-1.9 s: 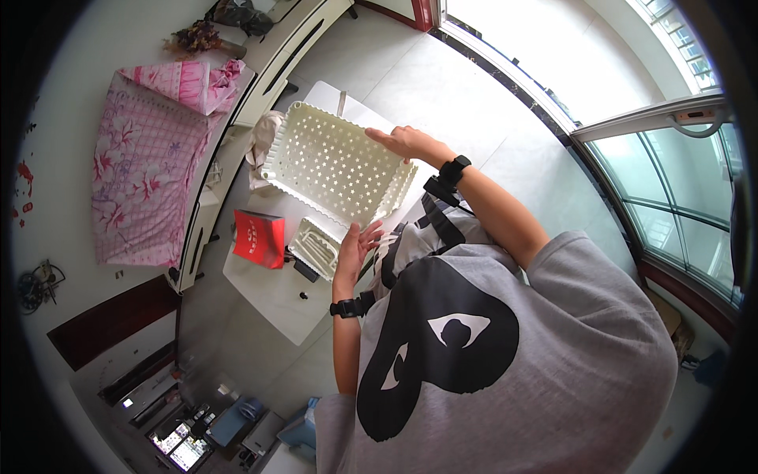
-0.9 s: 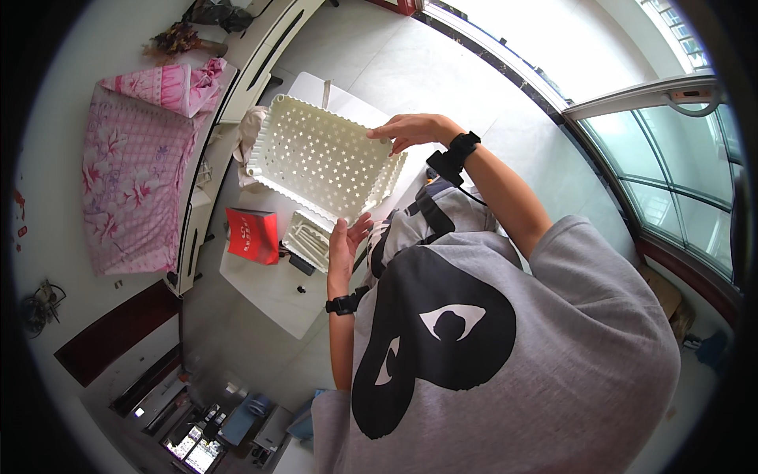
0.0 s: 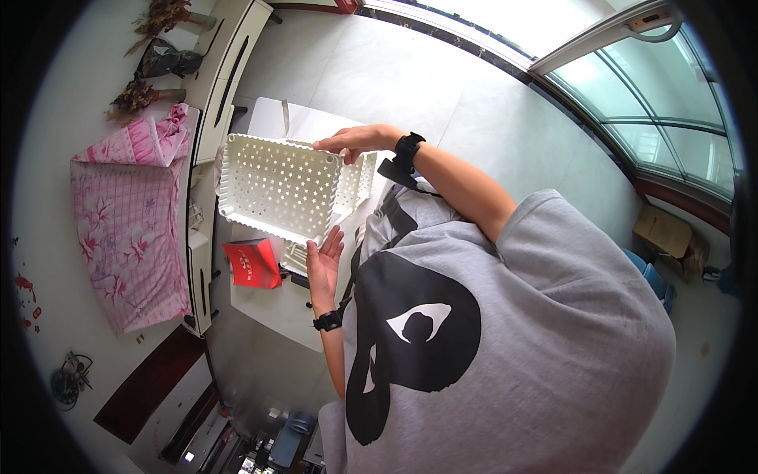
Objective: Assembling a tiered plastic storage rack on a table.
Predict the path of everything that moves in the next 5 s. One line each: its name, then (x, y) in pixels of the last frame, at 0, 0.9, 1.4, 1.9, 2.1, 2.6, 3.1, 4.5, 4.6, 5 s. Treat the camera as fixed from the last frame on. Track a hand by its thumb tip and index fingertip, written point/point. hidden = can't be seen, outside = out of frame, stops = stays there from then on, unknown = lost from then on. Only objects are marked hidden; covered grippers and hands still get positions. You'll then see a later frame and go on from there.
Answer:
cream tiered plastic rack: (288, 187) (286, 185) (286, 186) (285, 185) (286, 184) (286, 185) (288, 180) (276, 200) stops
left hand: (305, 242)/(328, 228) (306, 239)/(328, 226) (309, 237)/(338, 227) (309, 236)/(337, 228) (310, 236)/(338, 228) (308, 238)/(336, 230) (312, 235)/(328, 228) (325, 223)/(322, 213) stops
right hand: (317, 146)/(331, 160) (320, 160)/(329, 163) (318, 152)/(323, 157) (317, 149)/(329, 157) (320, 150)/(334, 157) (322, 155)/(337, 158) (324, 152)/(338, 154) (323, 234)/(306, 232) (321, 231)/(307, 230) (321, 228)/(308, 228)

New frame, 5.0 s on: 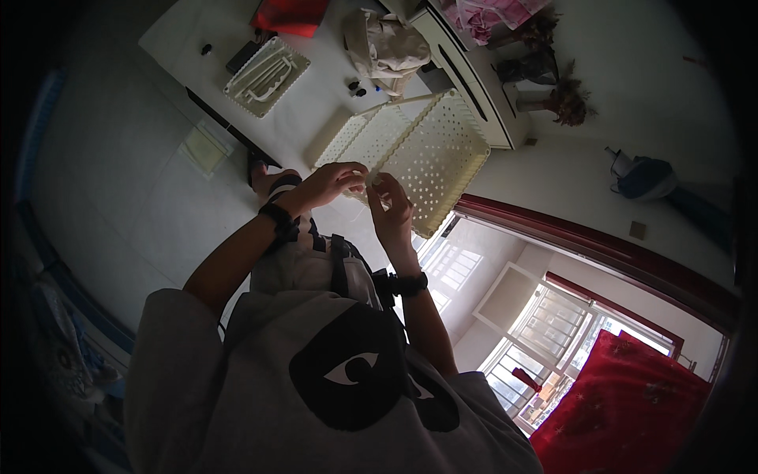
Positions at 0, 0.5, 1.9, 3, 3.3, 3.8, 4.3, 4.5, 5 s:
left hand: (362, 180)/(366, 177) (360, 172)/(365, 175) (354, 118)/(333, 135) (346, 113)/(335, 119) (343, 112)/(333, 115) (340, 109)/(330, 116) (343, 115)/(329, 124) (352, 132)/(334, 140) (347, 161)/(327, 169)
right hand: (372, 190)/(379, 177) (367, 184)/(375, 173) (403, 214)/(380, 209) (394, 216)/(384, 199) (387, 218)/(381, 199) (385, 218)/(377, 205) (389, 212)/(376, 212) (400, 221)/(384, 220) (405, 232)/(388, 230)

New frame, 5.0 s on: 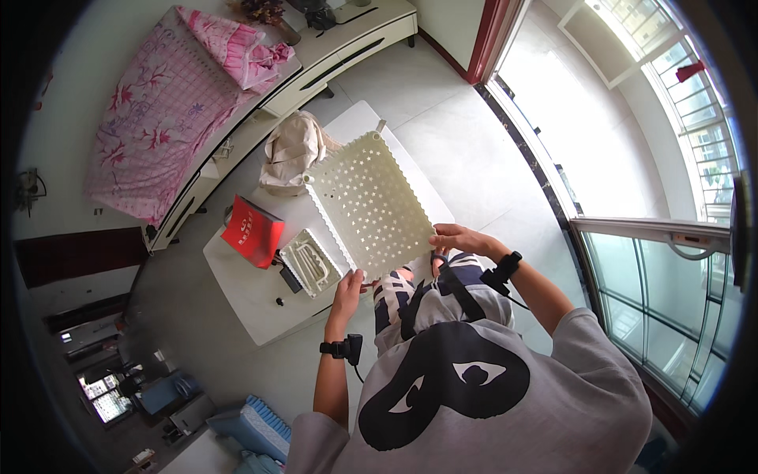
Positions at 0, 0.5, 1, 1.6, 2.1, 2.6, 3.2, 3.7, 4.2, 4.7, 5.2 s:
cream tiered plastic rack: (371, 206) (355, 214) (363, 220) (381, 213) (365, 220) (367, 221) (359, 223) (362, 223) (365, 221) (360, 224) (354, 231)
left hand: (359, 270)/(367, 277) (302, 239)/(310, 236) (303, 213)/(319, 211) (308, 219)/(322, 212) (307, 217)/(318, 210) (309, 217)/(320, 213) (313, 216)/(320, 219) (306, 218)/(315, 221) (295, 203)/(305, 203) (294, 201)/(301, 209) (283, 211)/(292, 219)
right hand: (431, 238)/(431, 243) (362, 147)/(367, 143) (345, 137)/(355, 136) (384, 113)/(392, 124) (360, 124)/(370, 137) (362, 126)/(371, 138) (332, 138)/(351, 158) (342, 139)/(367, 155) (344, 140)/(350, 150) (346, 143)/(356, 160) (353, 148)/(345, 166)

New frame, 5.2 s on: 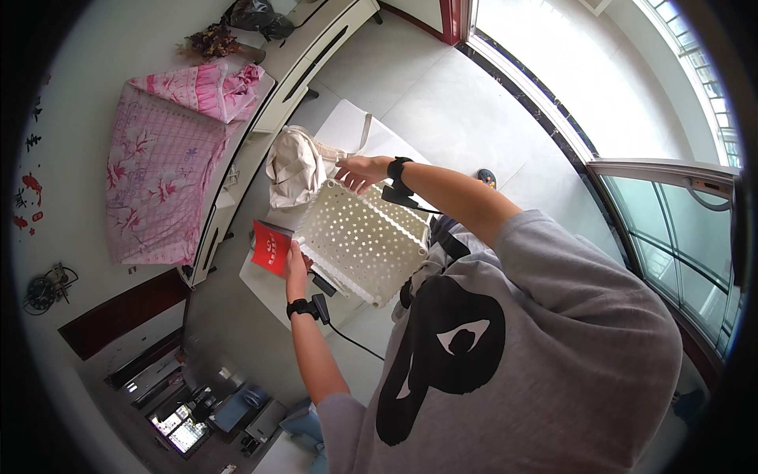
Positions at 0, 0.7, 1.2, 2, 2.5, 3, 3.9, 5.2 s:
cream tiered plastic rack: (361, 241) (360, 242) (361, 243) (361, 240) (370, 228) (377, 221) (383, 224) (363, 237)
loose cream perforated tray: (333, 269) (333, 269) (333, 269) (333, 269) (333, 269) (333, 269) (335, 263) (353, 258)
white plastic rack handles: (334, 267) (334, 267) (334, 267) (334, 267) (334, 267) (334, 267) (337, 259) (351, 264)
left hand: (292, 240)/(304, 242) (289, 241)/(302, 240) (292, 240)/(304, 241) (296, 238)/(307, 238) (306, 232)/(309, 224) (371, 271)/(367, 274) (364, 261)/(363, 259) (381, 261)/(378, 259)
right hand: (337, 166)/(335, 183) (323, 163)/(330, 185) (323, 185)/(338, 186) (324, 183)/(336, 185) (337, 174)/(352, 165) (356, 161)/(364, 161) (367, 169)/(372, 167) (345, 184)/(349, 181)

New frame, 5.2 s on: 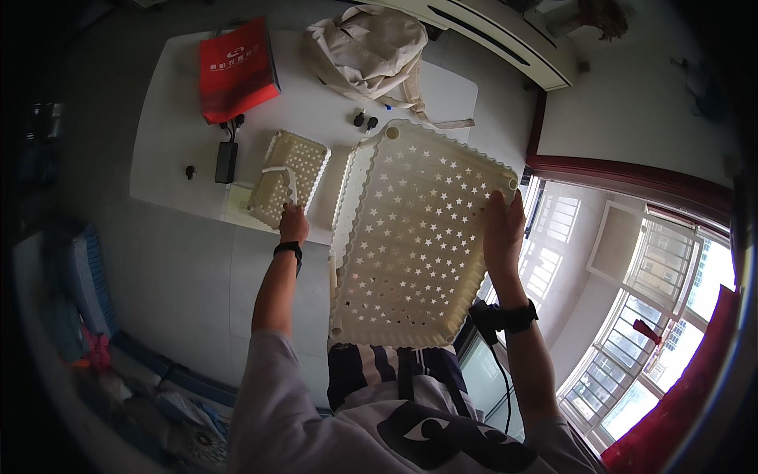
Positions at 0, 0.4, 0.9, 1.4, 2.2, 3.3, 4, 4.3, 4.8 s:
cream tiered plastic rack: (415, 239) (413, 234) (413, 234) (423, 245) (416, 239) (413, 231) (406, 215) (405, 227) (405, 227)
white plastic rack handles: (282, 185) (292, 177) (294, 177) (289, 178) (255, 131) (252, 155) stops
bunch of cream plastic rods: (270, 178) (270, 178) (270, 178) (270, 178) (270, 178) (321, 190) (205, 231) (237, 287) (401, 374)
left hand: (305, 216)/(304, 209) (308, 207)/(301, 196) (309, 199)/(304, 191) (312, 200)/(307, 186) (277, 160)/(273, 143) (317, 207)/(306, 203) (222, 257)/(229, 259) (251, 342)/(256, 341) (378, 403)/(382, 372)
right hand: (502, 195)/(497, 194) (508, 203)/(506, 192) (518, 213)/(514, 209) (532, 227)/(520, 227) (526, 214)/(513, 216) (507, 190)/(500, 191) (479, 168)/(476, 174) (492, 278)/(535, 236) (391, 398)/(420, 379)

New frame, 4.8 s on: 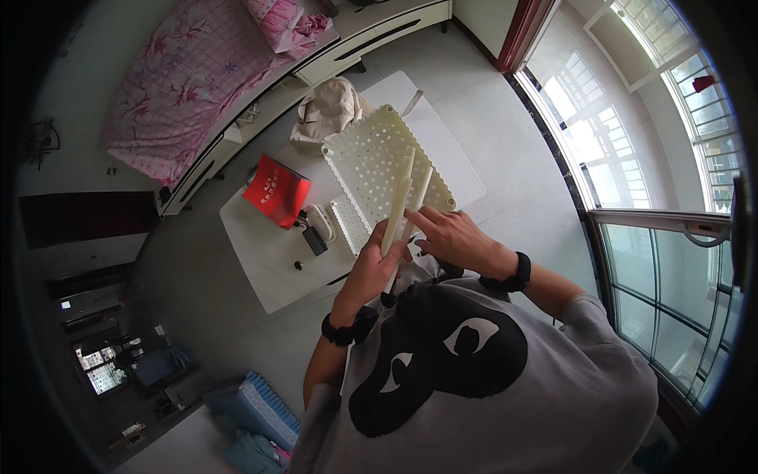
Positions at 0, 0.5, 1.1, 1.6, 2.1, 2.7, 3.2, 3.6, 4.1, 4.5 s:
bunch of cream plastic rods: (398, 213) (365, 264) (374, 269) (376, 273) (386, 271) (393, 285) (376, 307) (376, 325) (371, 331) (363, 338)
single cream plastic rod: (415, 210) (511, 207) (497, 206) (484, 195) (484, 202) (480, 184) (466, 184) (477, 187) (468, 180) (471, 183)
left hand: (403, 240)/(401, 227) (334, 251)/(332, 253) (340, 261)/(318, 267) (336, 266)/(315, 269) (342, 265)/(323, 269) (354, 251)/(344, 253) (357, 259)/(361, 263) (376, 260)/(375, 259) (372, 269)/(374, 269) (376, 269)/(376, 269)
right hand: (425, 243)/(407, 208) (485, 195)/(481, 194) (477, 204)/(478, 203) (466, 201)/(469, 200) (467, 204)/(468, 202) (465, 196)/(464, 194) (454, 188)/(460, 193) (460, 190)/(461, 194) (456, 186)/(468, 195) (458, 188)/(468, 197)

